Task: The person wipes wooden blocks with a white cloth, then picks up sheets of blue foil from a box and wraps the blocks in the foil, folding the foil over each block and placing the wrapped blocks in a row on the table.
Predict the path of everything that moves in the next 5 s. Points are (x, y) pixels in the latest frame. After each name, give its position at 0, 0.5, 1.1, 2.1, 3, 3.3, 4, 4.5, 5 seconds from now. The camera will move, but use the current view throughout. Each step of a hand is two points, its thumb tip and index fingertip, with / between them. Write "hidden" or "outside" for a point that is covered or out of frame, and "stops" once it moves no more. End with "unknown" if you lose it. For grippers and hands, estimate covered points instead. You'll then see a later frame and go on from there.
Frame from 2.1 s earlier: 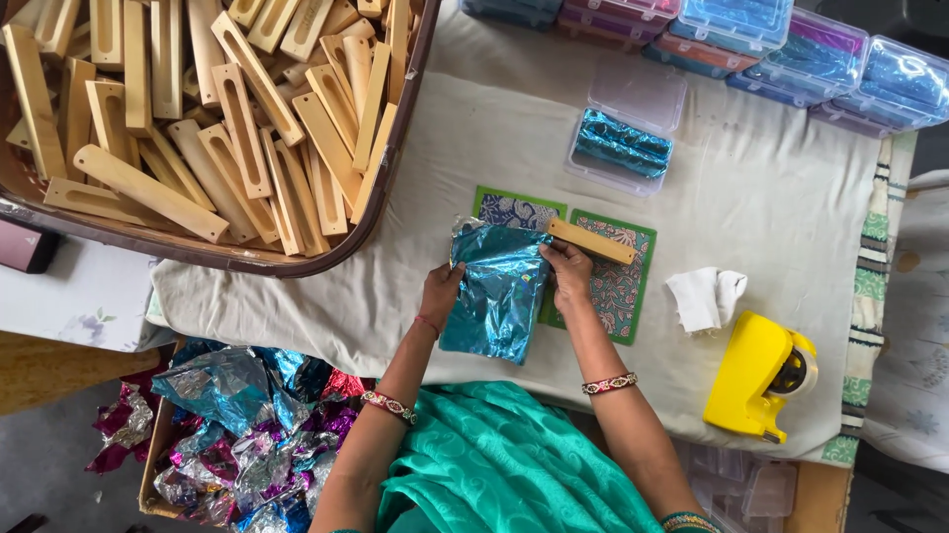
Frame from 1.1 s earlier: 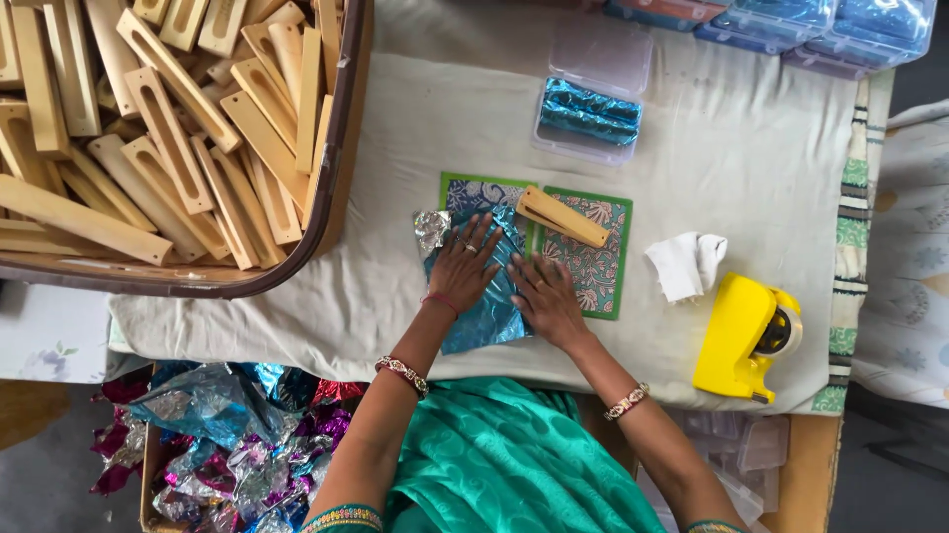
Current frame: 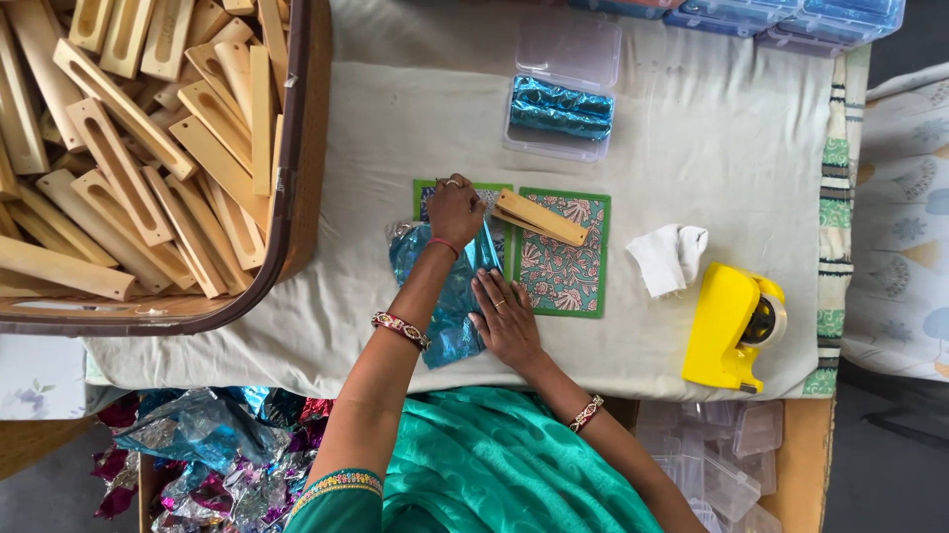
flat wooden block: (543, 216) (543, 216) (543, 216) (543, 216) (543, 216) (543, 216) (537, 213) (470, 252) (464, 227)
slotted wooden block: (537, 225) (537, 225) (537, 225) (537, 225) (537, 225) (537, 225) (531, 224) (465, 265) (457, 240)
left hand: (483, 204)/(475, 206) (489, 275)/(500, 244) (404, 221)/(398, 189) (465, 285)/(467, 248) (490, 279)/(480, 241) (491, 282)/(480, 243) (492, 284)/(476, 242) (497, 288)/(475, 253) (487, 287)/(471, 254)
right hand: (472, 316)/(476, 278) (475, 317)/(478, 286) (473, 315)/(477, 279) (480, 258)/(510, 229) (499, 275)/(519, 240) (491, 259)/(477, 235) (539, 238)/(542, 194) (480, 270)/(475, 235) (472, 250)/(459, 217)

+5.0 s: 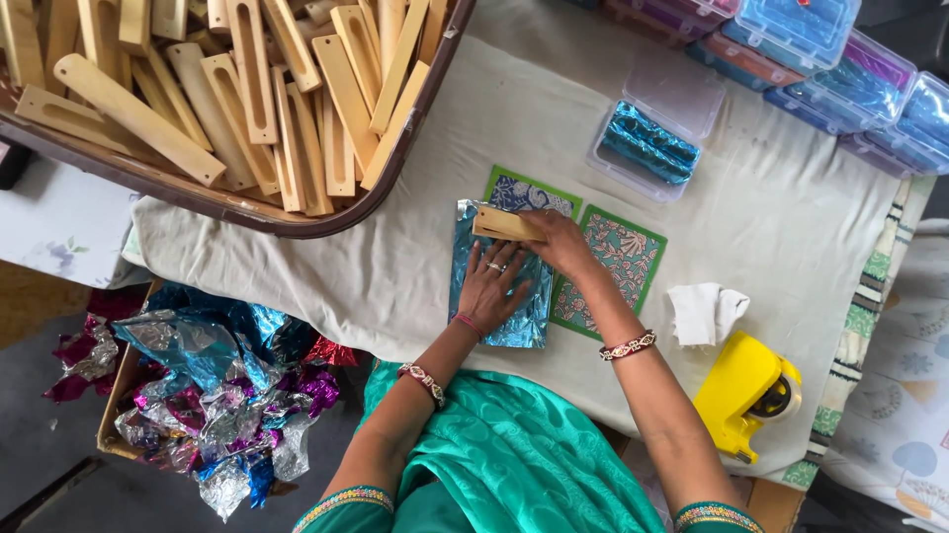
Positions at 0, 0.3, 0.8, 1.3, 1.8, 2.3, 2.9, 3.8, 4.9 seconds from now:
blue foil sheet: (500, 277) (500, 284) (501, 281) (500, 281) (502, 282) (498, 285) (504, 273) (521, 259) (519, 261)
flat wooden block: (515, 225) (510, 232) (508, 237) (505, 238) (517, 243) (517, 243) (517, 243) (517, 243) (536, 240)
slotted wooden block: (512, 234) (507, 241) hidden hidden hidden hidden (542, 216) stops
left hand: (529, 286)/(523, 251) (453, 239)/(446, 219) (449, 228)/(446, 196) (450, 229)/(447, 197) (453, 220)/(447, 199) (473, 224)/(446, 205) (491, 196)/(486, 194) (497, 183)/(491, 182) (525, 313)/(543, 293)
right hand: (522, 247)/(519, 213) (522, 249)/(515, 217) (519, 253)/(510, 222) (512, 253)/(507, 222) (572, 227)/(582, 208) (550, 224)/(554, 219) (582, 230)/(585, 232) (586, 207)/(590, 208) (544, 263)/(543, 236)

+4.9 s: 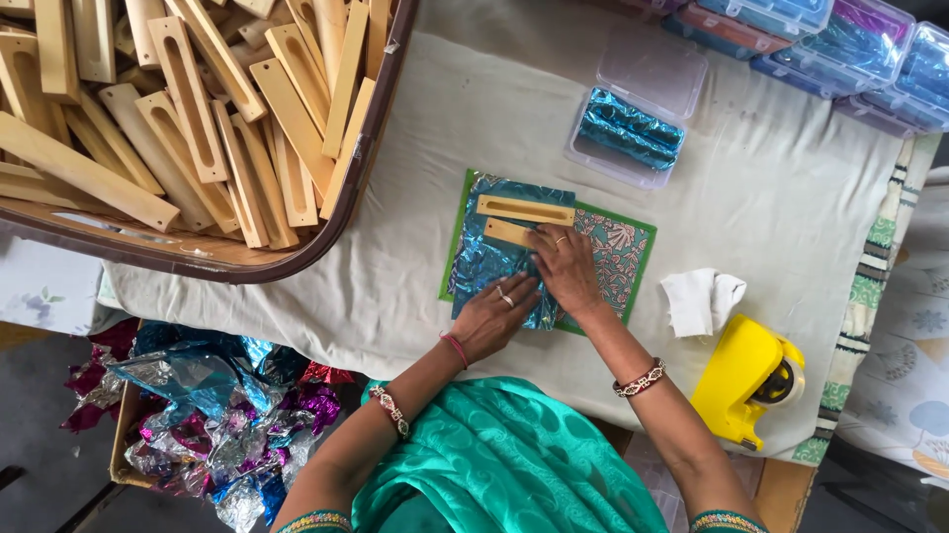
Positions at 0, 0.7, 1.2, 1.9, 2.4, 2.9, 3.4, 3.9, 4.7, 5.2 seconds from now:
flat wooden block: (523, 235) (519, 210) stops
left hand: (515, 314)/(532, 293) (530, 329)/(546, 296) (529, 329)/(547, 296) (531, 330)/(547, 297) (529, 329)/(544, 295) (528, 329)/(544, 295) (528, 328)/(545, 295) (534, 291)/(538, 255) (523, 268)/(529, 224) (525, 267)/(530, 225)
right hand: (531, 262)/(528, 235) (541, 228)/(533, 199) (536, 227)/(528, 199) (528, 225)/(525, 192) (526, 235)/(526, 194) (527, 233)/(526, 199) (519, 235)/(522, 198) (550, 221)/(563, 182) (546, 227)/(556, 192) (545, 225)/(550, 210)

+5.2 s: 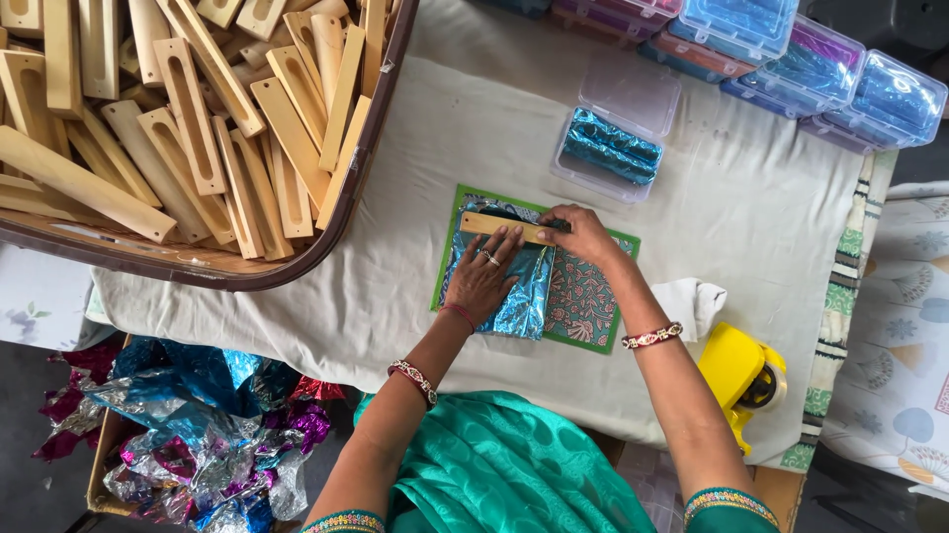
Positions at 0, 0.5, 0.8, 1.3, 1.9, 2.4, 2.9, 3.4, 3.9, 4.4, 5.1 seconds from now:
blue foil sheet: (506, 269) (497, 281) (499, 290) (500, 287) (498, 290) (495, 287) (493, 292) (496, 291) (495, 291) (495, 288) (500, 281)
flat wooden block: (507, 228) (488, 254) hidden hidden hidden hidden hidden hidden hidden hidden hidden
left hand: (518, 279)/(522, 238) (504, 306)/(503, 268) (494, 270)/(503, 235) (479, 269)/(500, 247) (472, 294)/(483, 270) (485, 266)/(485, 235) (478, 277)/(482, 248) (477, 275)/(486, 238) (471, 271)/(469, 242) (452, 267)/(464, 231) (475, 270)/(478, 242)
right hand: (536, 238)/(541, 224) (531, 263)/(534, 254) (532, 267)/(532, 261) (560, 251)/(565, 237) (531, 275)/(538, 246) (533, 275)/(540, 247) (527, 286)/(541, 269) (528, 285)/(537, 258) (527, 282)/(536, 260) (526, 289)/(534, 268) (526, 290)/(539, 278)

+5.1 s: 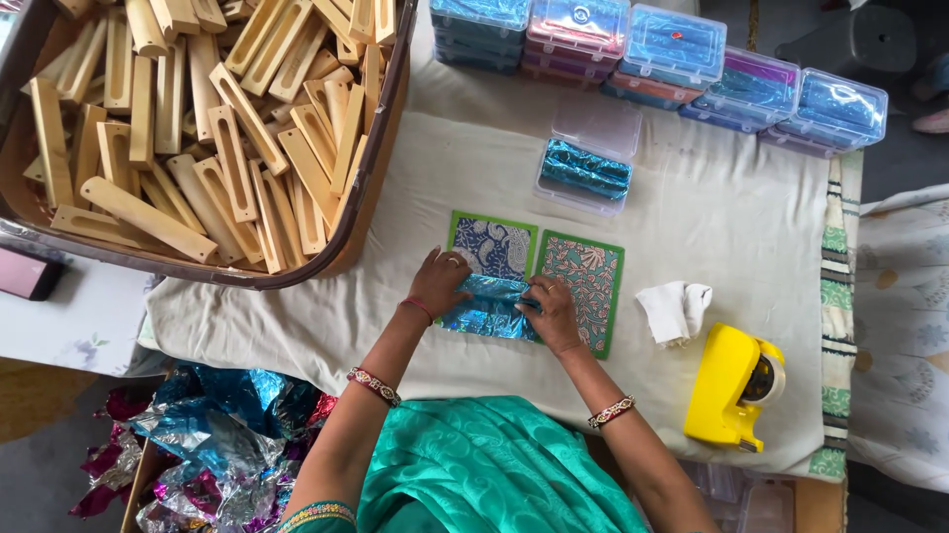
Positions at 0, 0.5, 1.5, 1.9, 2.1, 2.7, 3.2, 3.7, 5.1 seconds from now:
blue foil sheet: (492, 303) (496, 304) (495, 320) (495, 323) (491, 325) (483, 326) (485, 325) (478, 335) (500, 320)
left hand: (469, 297)/(470, 272) (469, 300)/(471, 275) (461, 324)/(463, 301) (456, 338)/(462, 318) (455, 335)/(458, 301) (452, 336)/(454, 309) (452, 337)/(453, 311) (449, 347)/(447, 318) (457, 334)/(445, 305)
right hand: (516, 310)/(526, 297) (529, 298)/(530, 282) (525, 333)/(528, 310) (521, 343)/(523, 312) (522, 345)/(525, 313) (512, 341)/(531, 302) (512, 344)/(524, 305) (501, 356)/(507, 334) (523, 337)/(516, 305)

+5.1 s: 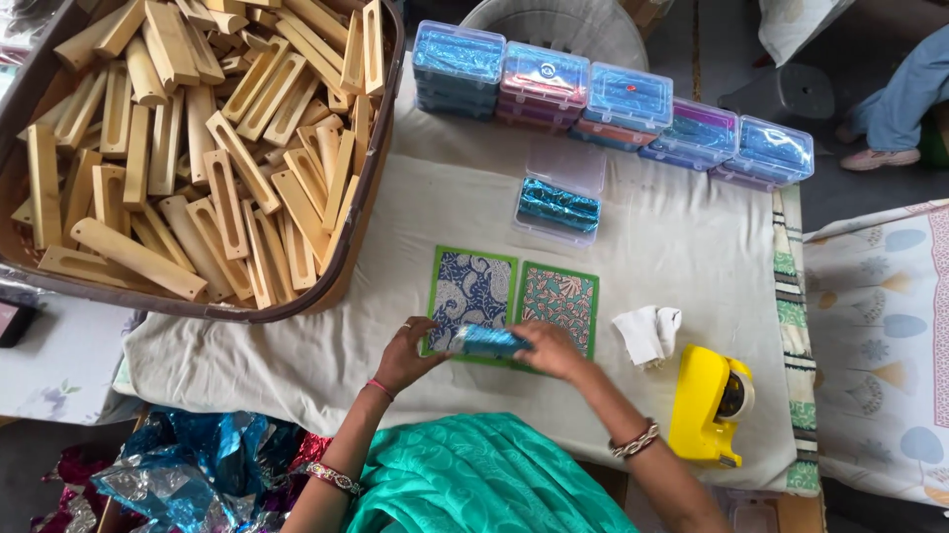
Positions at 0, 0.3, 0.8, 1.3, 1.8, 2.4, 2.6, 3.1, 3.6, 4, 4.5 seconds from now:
blue foil sheet: (491, 342) (568, 241) (529, 276) (513, 321) (512, 327) (558, 248) (561, 221) (544, 213) (551, 210) (556, 220) (549, 222)
left hand: (450, 356)/(438, 329) (450, 328)/(440, 311) (466, 307)/(454, 281) (477, 293)/(479, 282) (480, 327)/(502, 295) (466, 305)/(467, 295) (461, 303)/(467, 297) (467, 297)/(473, 294) (525, 230)/(528, 202) (523, 228)/(524, 207) (520, 226)/(517, 206)
right hand: (514, 358)/(505, 328) (586, 262)/(583, 233) (540, 291)/(525, 278) (529, 331)/(515, 325) (531, 331)/(509, 338) (572, 270)/(571, 243) (577, 238)/(575, 211) (561, 230)/(555, 206) (565, 228)/(564, 195) (595, 231)/(596, 231) (583, 234)/(590, 225)

